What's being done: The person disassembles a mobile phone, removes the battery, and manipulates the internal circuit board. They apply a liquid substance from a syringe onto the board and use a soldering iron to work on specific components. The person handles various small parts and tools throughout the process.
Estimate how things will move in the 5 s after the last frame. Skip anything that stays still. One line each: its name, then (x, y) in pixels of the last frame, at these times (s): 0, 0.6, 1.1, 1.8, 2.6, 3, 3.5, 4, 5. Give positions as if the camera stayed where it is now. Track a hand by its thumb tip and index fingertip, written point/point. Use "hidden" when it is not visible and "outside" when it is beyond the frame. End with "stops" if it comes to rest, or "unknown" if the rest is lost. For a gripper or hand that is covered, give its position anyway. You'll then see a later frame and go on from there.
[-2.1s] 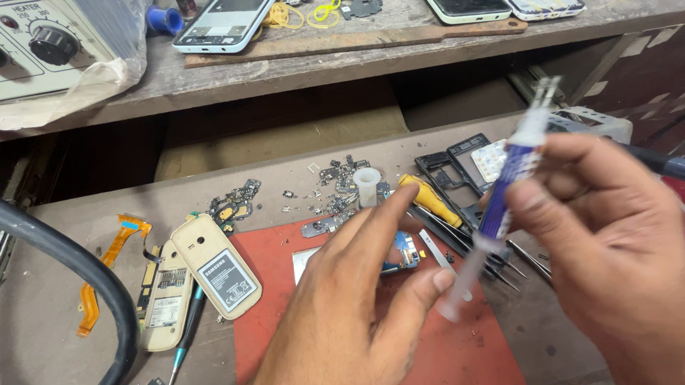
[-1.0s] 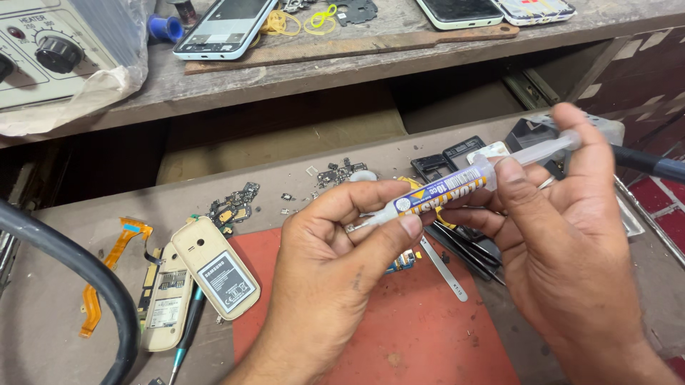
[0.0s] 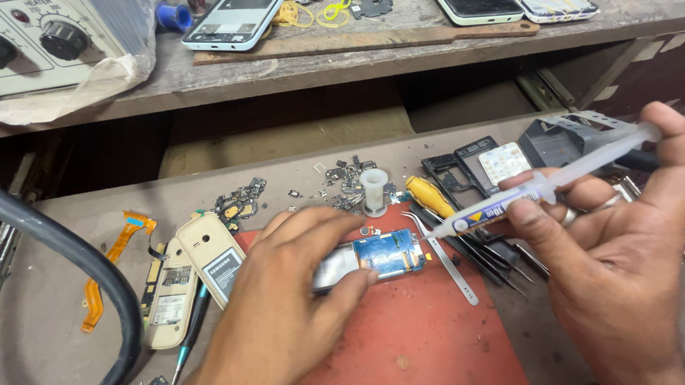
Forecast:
flux syringe with purple label: (532, 188) (484, 224) (483, 226) (494, 222) (483, 228) (483, 233) (484, 235) stops
left hand: (367, 274)/(360, 220) (347, 295)/(347, 239) (368, 288)/(369, 254) (280, 176)/(261, 180) (351, 297)/(350, 241) stops
right hand: (528, 204)/(646, 109) (472, 239)/(569, 160) (476, 241)/(577, 161) (483, 236)/(585, 158) (473, 244)/(573, 173) (477, 248)/(581, 176) (473, 249)/(583, 181) (469, 249)/(579, 179) (474, 250)/(582, 183)

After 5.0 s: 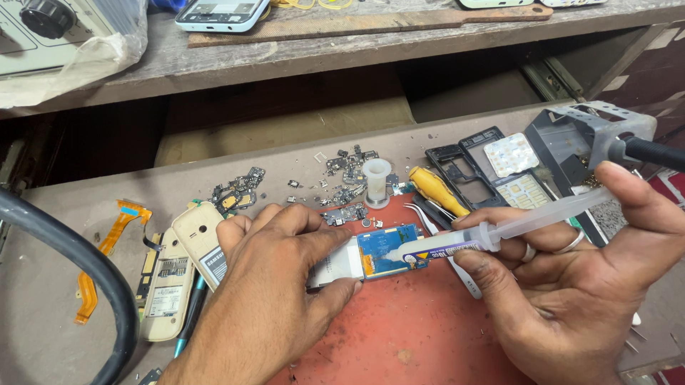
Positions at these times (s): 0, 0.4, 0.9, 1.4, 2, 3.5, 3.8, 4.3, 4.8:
flux syringe with purple label: (488, 234) (488, 239) (490, 237) (490, 243) (490, 240) (489, 236) (501, 234) (551, 235) (540, 239)
right hand: (479, 246)/(597, 176) (486, 251)/(602, 185) (482, 246)/(603, 180) (481, 253)/(599, 191) (479, 249)/(606, 183) (481, 244)/(598, 183) (489, 244)/(626, 180) (519, 246)/(529, 219) (518, 244)/(661, 172)

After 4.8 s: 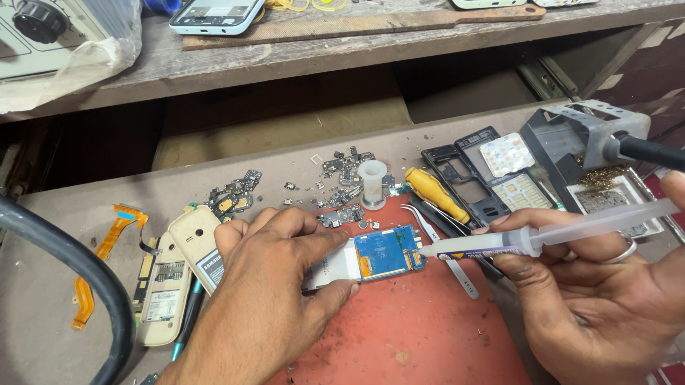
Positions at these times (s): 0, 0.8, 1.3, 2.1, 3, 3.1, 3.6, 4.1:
flux syringe with purple label: (535, 238) (535, 240) (539, 245) (546, 237) (551, 248) (550, 248) (547, 239) (552, 241)
right hand: (513, 244)/(654, 171) (516, 244)/(643, 172) (529, 248)/(652, 179) (525, 247)/(527, 227) (518, 301)/(499, 292) (526, 309)/(508, 300) (524, 244)/(525, 227) (525, 246)/(531, 228)

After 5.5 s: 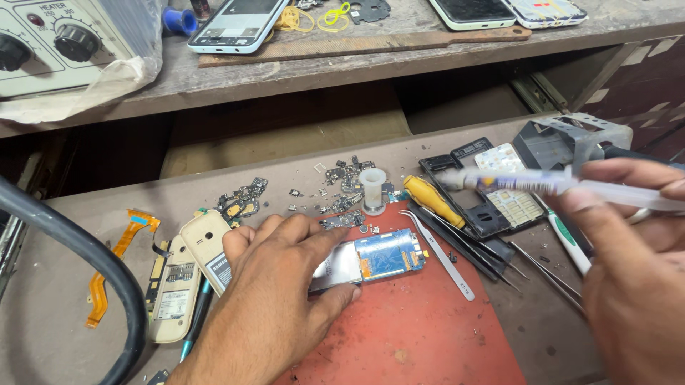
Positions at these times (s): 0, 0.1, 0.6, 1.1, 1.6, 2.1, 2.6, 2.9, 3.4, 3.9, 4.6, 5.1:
flux syringe with purple label: (559, 184) (572, 173) (510, 207) (485, 226) stops
blue phone circuit board with screen: (364, 260) (363, 259) (363, 260) (360, 261) (365, 261) (379, 275) stops
black tweezers with silver end: (467, 245) (467, 245) (467, 245) (467, 245) (467, 245) (467, 222) (482, 180) (485, 162) (605, 93) (601, 133) (654, 119) (648, 118)
blue-handled soldering iron: (642, 156) (642, 156) (642, 156) (642, 156) (642, 156) (642, 156) (642, 156) (642, 156) outside outside outside outside
left hand: (348, 298)/(342, 234) (348, 297)/(342, 238) (347, 299)/(342, 242) (345, 299)/(345, 245) (357, 296)/(358, 240) (412, 264)/(403, 216) (477, 168)/(498, 176) (475, 146)/(501, 159) (596, 102)/(579, 114) (584, 152)/(590, 139) (639, 145)/(643, 119) (635, 143)/(639, 120)
right hand: (582, 193)/(601, 172) (588, 178)/(616, 166) (521, 218)/(539, 218) (591, 200)/(580, 188) (504, 261)/(506, 248) (497, 251)/(492, 231) (626, 223)/(638, 212) (646, 217)/(664, 215) outside outside (678, 210)/(676, 191) outside

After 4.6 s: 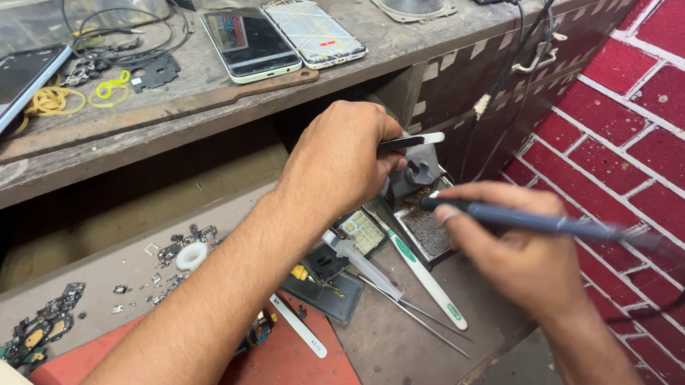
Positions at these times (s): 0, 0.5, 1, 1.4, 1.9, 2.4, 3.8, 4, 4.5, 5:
black tweezers with silver end: (394, 144) (388, 144) (389, 147) (387, 147) (388, 145) (386, 146) (316, 122) (256, 155) (122, 212) (149, 268)
blue-handled soldering iron: (519, 219) (518, 240) (517, 239) (514, 236) (500, 250) (512, 237) (551, 252) (518, 256) (413, 277) (330, 279)
white solder wire spool: (194, 259) (194, 259) (194, 259) (194, 259) (194, 259) (194, 259) (194, 259) (194, 259) (194, 259) (177, 280)
left hand: (402, 164)/(399, 139) (398, 164)/(396, 142) (398, 166)/(398, 144) (397, 166)/(395, 145) (397, 165)/(395, 142) (398, 164)/(394, 143) (333, 139)/(335, 122) (253, 183)/(286, 164) (117, 241)/(151, 218) (179, 285)/(177, 240)
right hand: (445, 215)/(442, 196) (450, 211)/(454, 190) (440, 225)/(437, 201) (439, 216)/(439, 193) (441, 217)/(445, 197) (443, 217)/(442, 195) (536, 225)/(512, 244) (502, 233)/(458, 221) (409, 264)/(383, 242) (310, 268)/(302, 252)

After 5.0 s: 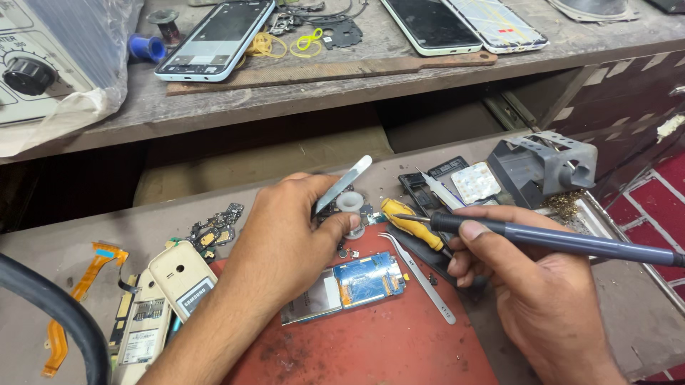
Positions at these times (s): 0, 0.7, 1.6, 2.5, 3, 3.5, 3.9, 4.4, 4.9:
white solder wire spool: (350, 214) (363, 207) stops

